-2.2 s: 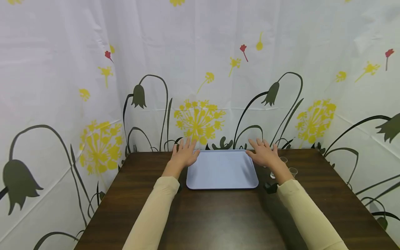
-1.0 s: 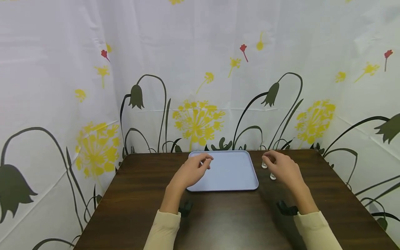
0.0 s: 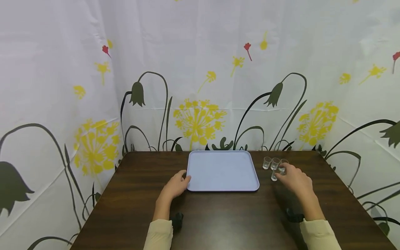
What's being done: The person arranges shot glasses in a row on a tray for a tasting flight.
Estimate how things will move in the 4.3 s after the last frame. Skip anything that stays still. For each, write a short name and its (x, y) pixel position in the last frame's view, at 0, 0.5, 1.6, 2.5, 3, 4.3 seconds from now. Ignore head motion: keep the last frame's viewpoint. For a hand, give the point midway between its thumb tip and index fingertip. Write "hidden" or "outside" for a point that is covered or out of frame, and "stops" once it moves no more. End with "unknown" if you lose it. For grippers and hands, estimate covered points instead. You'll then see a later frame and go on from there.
clear shot glass: (275, 176) (275, 175) (272, 171) (269, 168) (255, 166) (224, 162)
right hand: (269, 170) (269, 171) (263, 171) (258, 168) (248, 164) (215, 158)

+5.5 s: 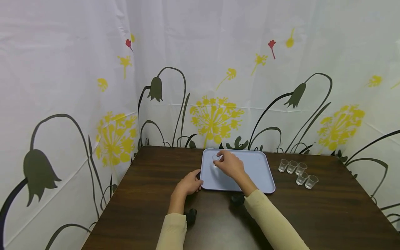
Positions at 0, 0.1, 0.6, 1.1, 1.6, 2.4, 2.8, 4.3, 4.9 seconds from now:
right hand: (207, 159) (207, 159) (206, 160) (206, 161) (216, 163) (247, 167) (259, 168) (293, 171) (293, 172)

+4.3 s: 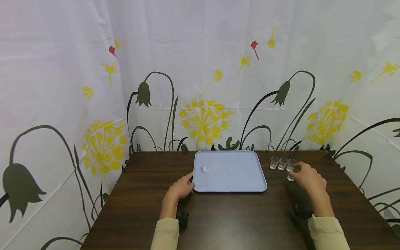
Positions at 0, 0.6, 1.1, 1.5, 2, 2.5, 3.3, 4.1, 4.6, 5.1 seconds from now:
clear shot glass: (292, 176) (292, 176) (290, 175) (289, 171) (288, 170) (288, 170) (280, 167) (262, 163) (250, 164) (240, 162)
right hand: (284, 168) (284, 169) (281, 169) (279, 169) (276, 171) (275, 170) (269, 166) (250, 163) (240, 162) (231, 161)

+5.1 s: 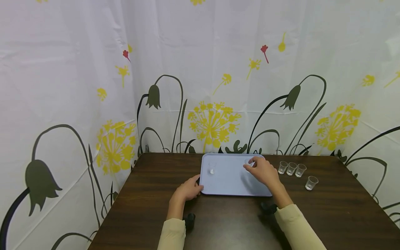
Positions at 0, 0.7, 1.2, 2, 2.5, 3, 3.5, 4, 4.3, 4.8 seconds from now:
clear shot glass: (248, 165) (236, 166) (227, 166) (221, 167) stops
right hand: (238, 164) (226, 165) (217, 165) (212, 167) (211, 167) (221, 169) (235, 170) (256, 169) (268, 166) (297, 164)

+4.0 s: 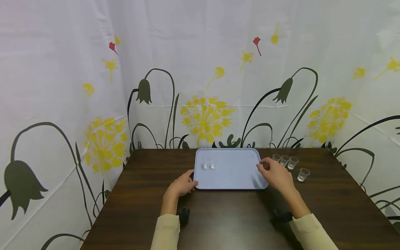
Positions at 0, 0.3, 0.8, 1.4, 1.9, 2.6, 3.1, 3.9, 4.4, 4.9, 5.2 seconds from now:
right hand: (250, 164) (261, 160) (289, 157) (308, 167) (305, 173) (297, 178) (296, 177) (293, 174) (291, 172) stops

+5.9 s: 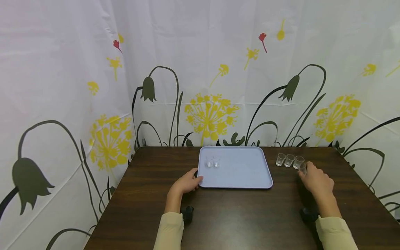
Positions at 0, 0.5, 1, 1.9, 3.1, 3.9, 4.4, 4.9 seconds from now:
clear shot glass: (303, 169) (303, 167) (297, 161) (279, 157) (254, 158) (240, 160) (233, 161) (228, 162)
right hand: (295, 169) (294, 167) (289, 163) (269, 158) (244, 159) (230, 162) (224, 163) (219, 164)

